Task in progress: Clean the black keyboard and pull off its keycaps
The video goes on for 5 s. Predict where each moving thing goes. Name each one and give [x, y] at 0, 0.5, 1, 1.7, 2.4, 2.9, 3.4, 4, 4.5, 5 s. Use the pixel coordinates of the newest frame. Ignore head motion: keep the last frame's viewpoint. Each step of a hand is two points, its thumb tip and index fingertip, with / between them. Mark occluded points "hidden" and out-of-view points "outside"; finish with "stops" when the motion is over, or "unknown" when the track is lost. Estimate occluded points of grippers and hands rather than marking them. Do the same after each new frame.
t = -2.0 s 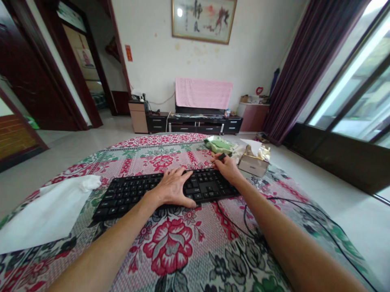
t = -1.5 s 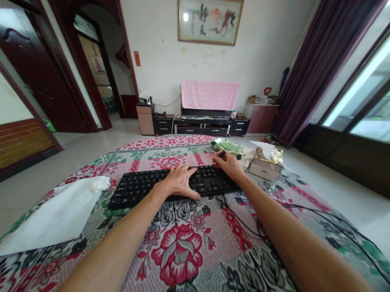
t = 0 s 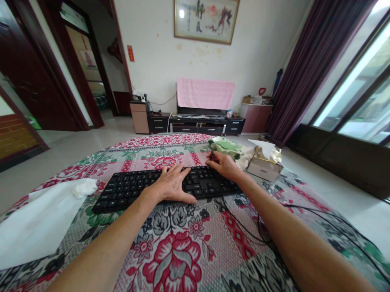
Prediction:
black-handled wire keycap puller: [211, 156] [210, 155] [212, 154] [216, 155] [215, 154] [215, 157] [214, 161] [213, 158] [203, 155] [212, 143]

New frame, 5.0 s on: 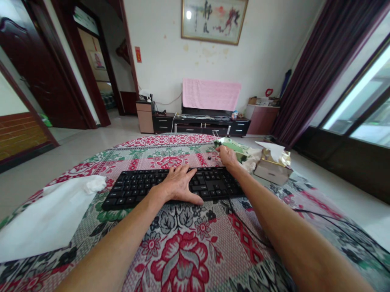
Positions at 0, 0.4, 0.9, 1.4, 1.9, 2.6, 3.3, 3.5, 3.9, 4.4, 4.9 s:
black-handled wire keycap puller: [219, 144] [228, 145] [222, 157] [220, 155] [218, 156] [214, 155] [215, 154] [215, 155] [218, 155] [214, 152] [213, 150]
right hand: [221, 147]/[215, 151] [224, 150]/[219, 147] [217, 161]/[214, 161] [216, 160]/[213, 160] [213, 161]/[212, 160] [210, 160]/[208, 159] [210, 159]/[208, 157] [211, 159]/[209, 157] [213, 158]/[211, 156] [209, 158]/[209, 159] [209, 155]/[209, 158]

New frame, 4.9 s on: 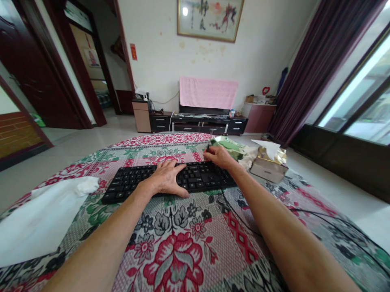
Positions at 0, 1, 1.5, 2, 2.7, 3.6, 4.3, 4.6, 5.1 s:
black-handled wire keycap puller: [208, 148] [209, 144] [207, 149] [205, 151] [206, 151] [205, 145] [203, 145] [202, 149] [199, 152]
right hand: [205, 154]/[205, 157] [203, 150]/[203, 151] [202, 153]/[201, 153] [202, 157]/[201, 157] [202, 155]/[201, 157] [200, 148]/[201, 150] [199, 149]/[199, 149] [198, 153]/[197, 154] [196, 157]/[195, 158]

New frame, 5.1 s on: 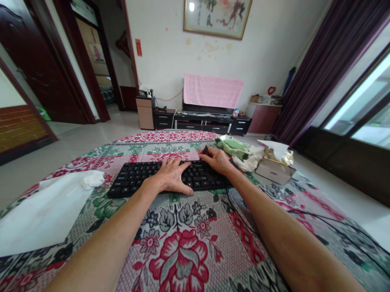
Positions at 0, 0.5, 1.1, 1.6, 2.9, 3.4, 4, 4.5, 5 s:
black-handled wire keycap puller: [205, 150] [206, 149] [211, 143] [203, 145] [199, 150] [201, 148] [210, 144] [207, 142] [200, 144]
right hand: [201, 156]/[200, 156] [202, 154]/[201, 155] [205, 146]/[204, 149] [200, 148]/[200, 149] [196, 155]/[196, 155] [197, 152]/[196, 155] [203, 148]/[201, 149] [202, 146]/[200, 147] [197, 147]/[193, 147]

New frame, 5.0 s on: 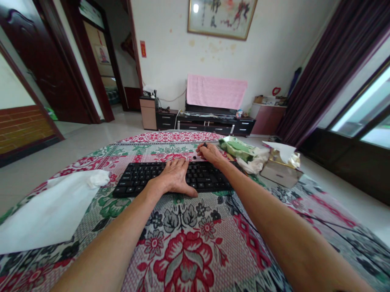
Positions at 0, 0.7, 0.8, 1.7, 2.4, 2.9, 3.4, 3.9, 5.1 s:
black-handled wire keycap puller: [204, 145] [211, 145] [215, 143] [220, 141] [216, 155] [213, 155] [217, 153] [220, 155] [224, 156]
right hand: [201, 149]/[197, 148] [206, 147]/[204, 148] [209, 146]/[207, 146] [216, 144]/[213, 147] [219, 156]/[215, 153] [219, 157]/[213, 155] [222, 155]/[216, 153] [224, 156]/[218, 155] [228, 159]/[221, 157]

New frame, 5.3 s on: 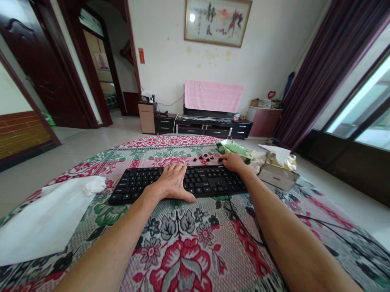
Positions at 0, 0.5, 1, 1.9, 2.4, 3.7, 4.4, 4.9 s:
black-handled wire keycap puller: [221, 160] [211, 158] [211, 157] [204, 154] [203, 158] [199, 157] [218, 146] [218, 148]
right hand: [224, 161]/[218, 159] [216, 159]/[210, 157] [217, 161]/[210, 159] [201, 157]/[203, 151] [202, 163]/[199, 159] [197, 159]/[195, 159] [213, 151]/[212, 153] [214, 154]/[214, 156]

